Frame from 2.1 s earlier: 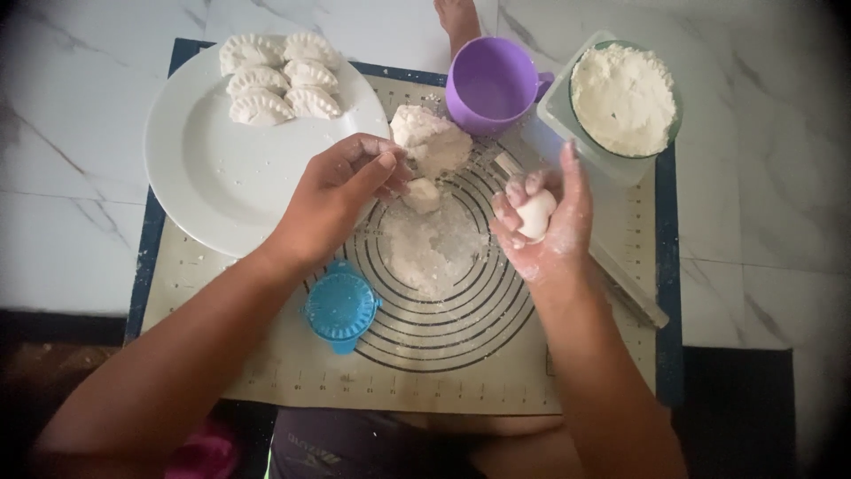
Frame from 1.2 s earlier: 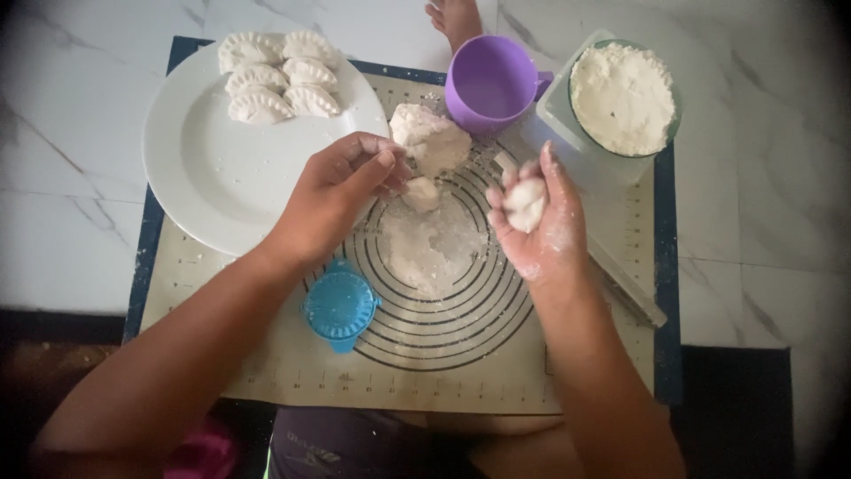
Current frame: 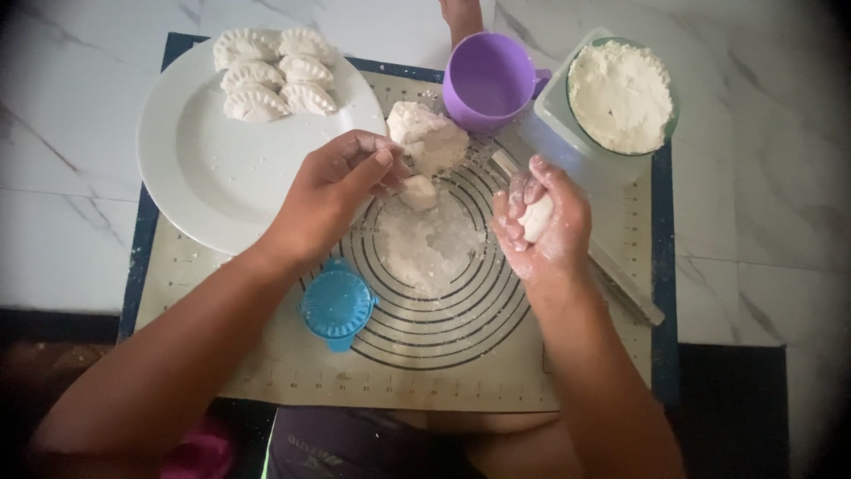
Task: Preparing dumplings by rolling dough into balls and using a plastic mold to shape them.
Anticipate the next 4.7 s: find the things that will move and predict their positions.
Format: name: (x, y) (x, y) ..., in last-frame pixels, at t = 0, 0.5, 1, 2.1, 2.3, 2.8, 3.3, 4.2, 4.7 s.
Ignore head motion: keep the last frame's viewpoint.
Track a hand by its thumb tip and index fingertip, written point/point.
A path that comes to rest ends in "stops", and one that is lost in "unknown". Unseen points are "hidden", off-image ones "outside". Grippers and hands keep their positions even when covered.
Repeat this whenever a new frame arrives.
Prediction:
smooth white dough ball: (535, 216) (530, 198) (537, 217) (523, 175) (529, 187) (532, 207) (542, 220) (529, 220) (542, 216)
right hand: (547, 153)/(536, 195) (556, 147)/(527, 140) (556, 148)/(550, 198) (551, 154)/(521, 135) (555, 149)/(522, 144) (555, 159)/(530, 179) (566, 158)/(547, 196) (555, 158)/(533, 203) (587, 150)/(541, 194)

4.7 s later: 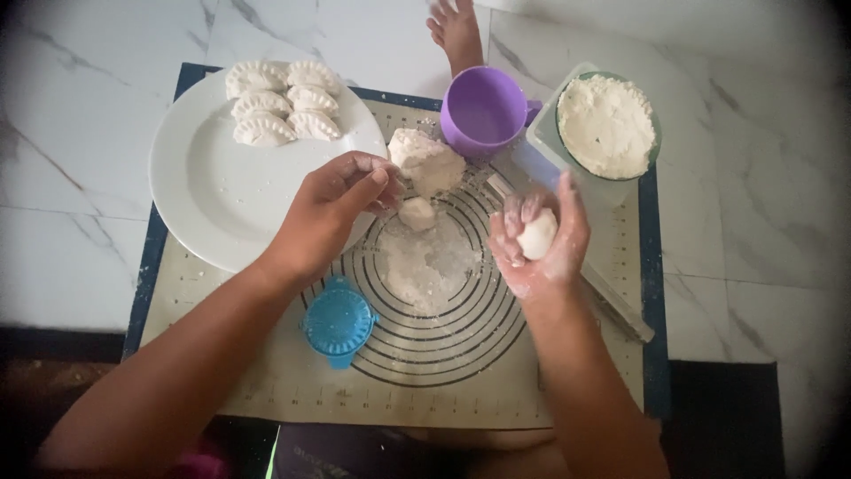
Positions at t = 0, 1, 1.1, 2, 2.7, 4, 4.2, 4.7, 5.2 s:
smooth white dough ball: (536, 234) (506, 102) (493, 106) outside (502, 98) (482, 212) (491, 224) (508, 234) (504, 213)
right hand: (577, 173)/(534, 214) (506, 127)/(507, 78) (497, 130)/(494, 85) outside (500, 116)/(512, 84) (498, 183)/(476, 168) (503, 183)/(478, 200) (531, 168)/(508, 223) (519, 176)/(500, 179)

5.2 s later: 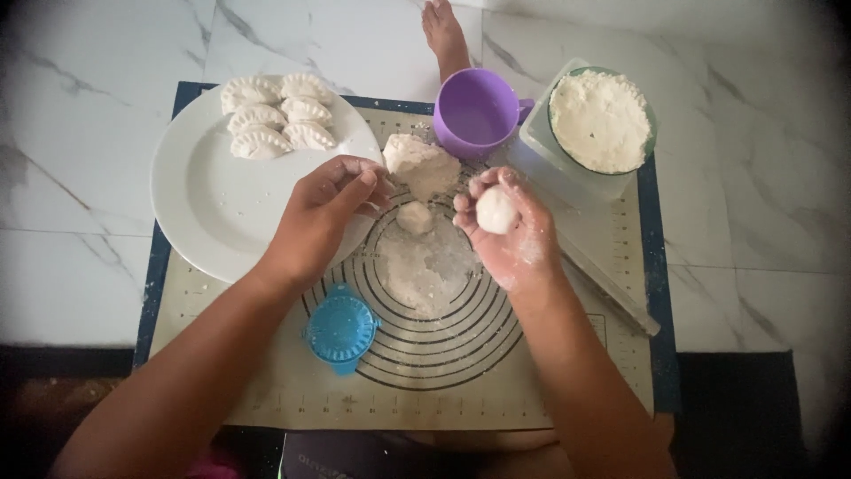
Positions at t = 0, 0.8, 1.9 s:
smooth white dough ball: (497, 210) (491, 211) (508, 227)
right hand: (510, 173)/(491, 177) (507, 173)/(487, 184) (530, 162)/(516, 213)

